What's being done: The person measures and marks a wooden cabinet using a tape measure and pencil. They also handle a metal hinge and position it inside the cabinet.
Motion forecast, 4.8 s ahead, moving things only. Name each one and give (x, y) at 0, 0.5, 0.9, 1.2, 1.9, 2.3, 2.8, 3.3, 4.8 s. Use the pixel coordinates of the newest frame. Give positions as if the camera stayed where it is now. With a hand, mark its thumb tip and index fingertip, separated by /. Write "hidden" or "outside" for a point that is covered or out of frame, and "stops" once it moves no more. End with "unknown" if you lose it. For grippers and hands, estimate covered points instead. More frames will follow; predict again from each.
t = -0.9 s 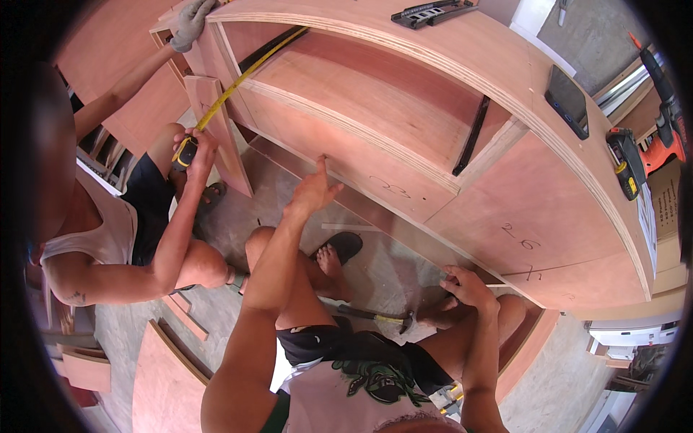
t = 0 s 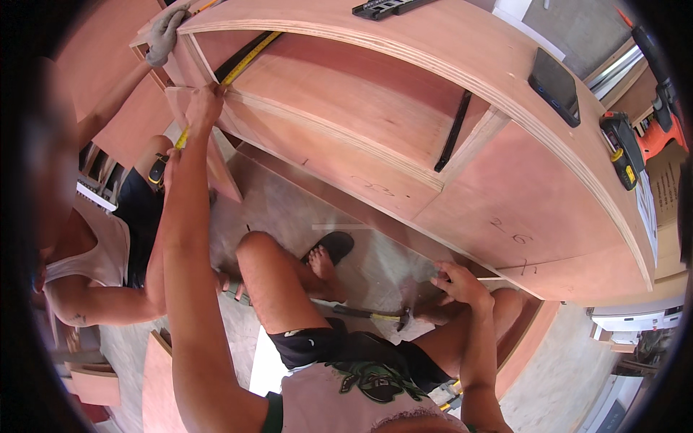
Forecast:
yellow and black tape measure: (230, 79) (224, 85) (228, 82) (232, 78) (230, 80) (230, 81) (233, 78) (213, 108) (213, 108)
left hand: (223, 85)/(217, 88) (215, 94)/(214, 84) (219, 90)/(220, 81) (225, 87)/(223, 83) (225, 85)/(222, 85) (226, 84)/(222, 83) (226, 84)/(221, 81) (385, 87)/(394, 71) (472, 86)/(464, 70)

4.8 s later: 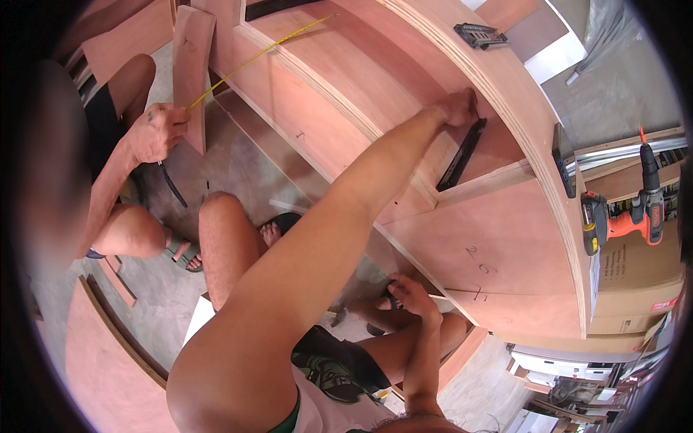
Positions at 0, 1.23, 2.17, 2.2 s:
left hand: (474, 119)/(472, 103) (403, 265)/(423, 239) (404, 276)/(427, 253) (404, 276)/(427, 253)

